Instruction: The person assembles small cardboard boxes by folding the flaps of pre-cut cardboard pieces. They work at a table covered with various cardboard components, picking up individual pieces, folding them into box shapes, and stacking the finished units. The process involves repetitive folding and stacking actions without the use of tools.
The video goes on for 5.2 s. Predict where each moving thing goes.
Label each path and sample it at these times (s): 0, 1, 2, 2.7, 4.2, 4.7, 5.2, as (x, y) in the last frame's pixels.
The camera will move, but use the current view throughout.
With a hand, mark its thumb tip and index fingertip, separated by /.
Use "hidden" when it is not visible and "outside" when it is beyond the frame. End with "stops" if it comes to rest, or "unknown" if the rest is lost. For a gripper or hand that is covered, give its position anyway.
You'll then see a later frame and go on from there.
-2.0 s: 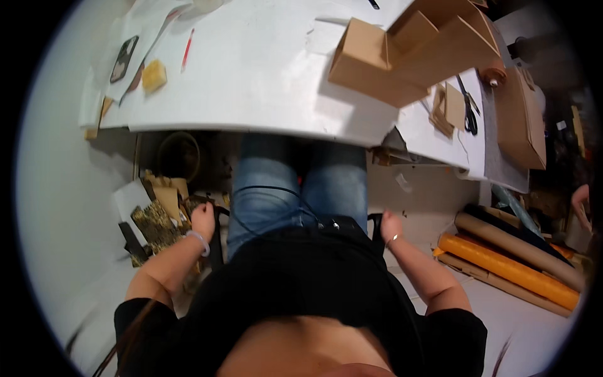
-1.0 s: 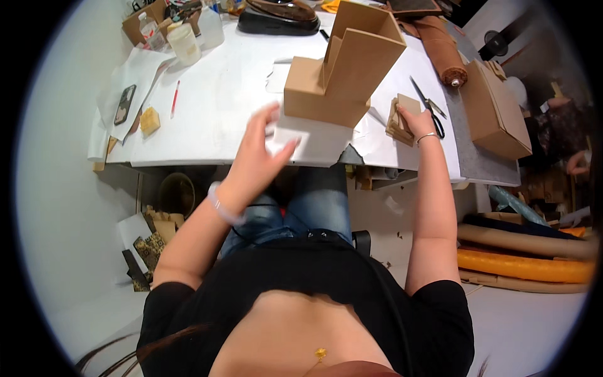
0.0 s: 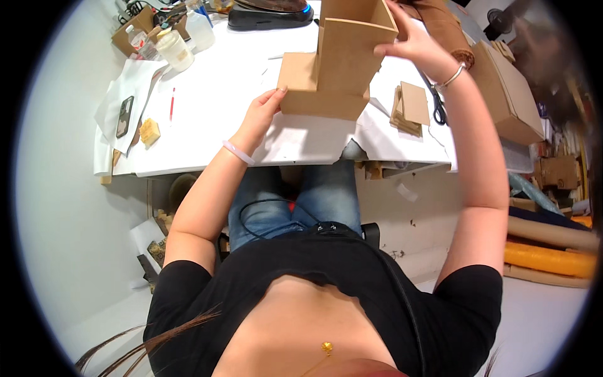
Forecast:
large open cardboard box: (318, 90) (300, 65) (241, 91) (267, 119) (220, 51) stops
small open cardboard box: (353, 42) (422, 27) (403, 42) stops
stack of cardboard pieces: (411, 107) (411, 107) (406, 108) (405, 114) (404, 113) (408, 119) (407, 122)
left hand: (283, 89)/(292, 93) (244, 67)/(255, 67) (183, 109)/(196, 97) (202, 116)/(214, 114) (235, 41)/(227, 40) (363, 88)/(349, 74) (409, 113)/(390, 111)
right hand: (372, 55)/(372, 10) (423, 32)/(431, 31) (399, 108)/(421, 91) (401, 129)/(413, 89) (406, 136)/(420, 95) (438, 124)/(443, 125) (419, 125)/(425, 126)

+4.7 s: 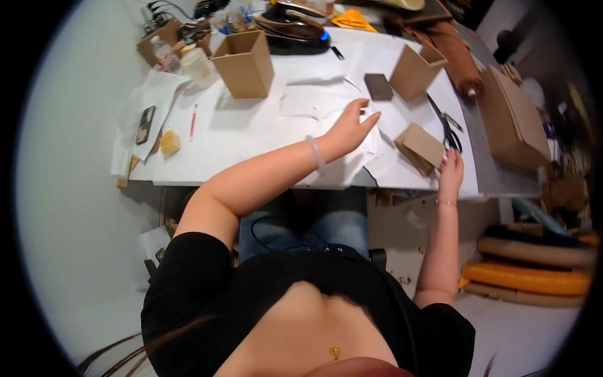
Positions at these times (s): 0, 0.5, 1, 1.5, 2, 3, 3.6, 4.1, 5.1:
stack of cardboard pieces: (420, 148) (419, 150) (422, 151) (281, 150) (281, 156) (271, 154) (282, 146) (280, 144) (363, 116)
left hand: (378, 118)/(365, 103) (421, 142)/(403, 140) (417, 155)/(404, 131) (266, 170)/(253, 134) (262, 173)/(251, 142) (244, 171)/(238, 153) (249, 151)/(253, 141) (251, 149)/(252, 135) (222, 146)/(230, 134)
right hand: (448, 152)/(453, 153) (430, 153)/(436, 155) (430, 166)/(442, 156) (296, 167)/(307, 132) (293, 171)/(298, 140) (292, 159)/(289, 137) (302, 140)/(298, 143) (306, 141)/(292, 146) (379, 133)/(356, 125)

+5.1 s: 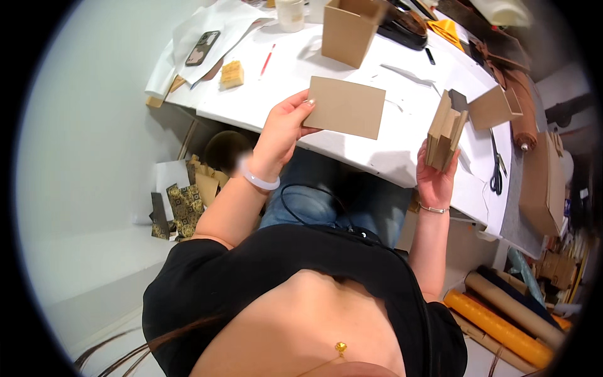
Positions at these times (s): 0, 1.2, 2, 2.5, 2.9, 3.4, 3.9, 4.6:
stack of cardboard pieces: (446, 130) (410, 132) (408, 134) (424, 135) (382, 128) (386, 132) (346, 122) (344, 116)
flat cardboard piece: (345, 107) (321, 104) (321, 104) (321, 104) (321, 104) (321, 104) (321, 104) hidden
left hand: (313, 101)/(320, 91) (337, 114)/(337, 95) (347, 116)/(349, 104) (343, 115)/(345, 105) (356, 122)/(359, 114) (328, 128)/(308, 95) (314, 103)/(304, 93) (340, 120)/(332, 100)
right hand: (457, 153)/(439, 135) (430, 148)/(411, 137) (429, 151)/(417, 140) (442, 151)/(429, 137) (414, 138)/(398, 131) (409, 139)/(395, 134) (363, 121)/(361, 120) (362, 121)/(373, 109)

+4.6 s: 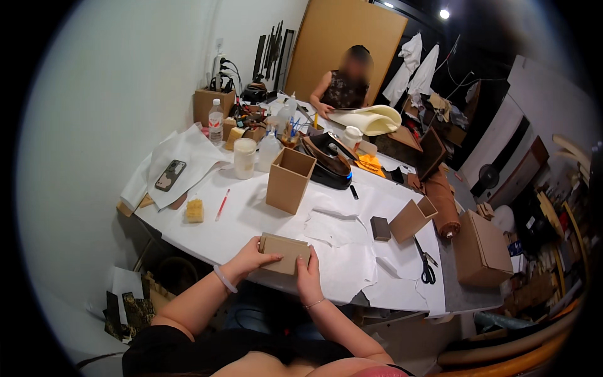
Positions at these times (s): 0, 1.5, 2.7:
stack of cardboard pieces: (285, 254) (282, 264) (416, 265)
left hand: (282, 258)/(274, 241) (270, 258)/(266, 243) (261, 291)/(279, 229)
right hand: (300, 257)/(308, 247) (284, 280)/(304, 250) (425, 275)/(420, 279)

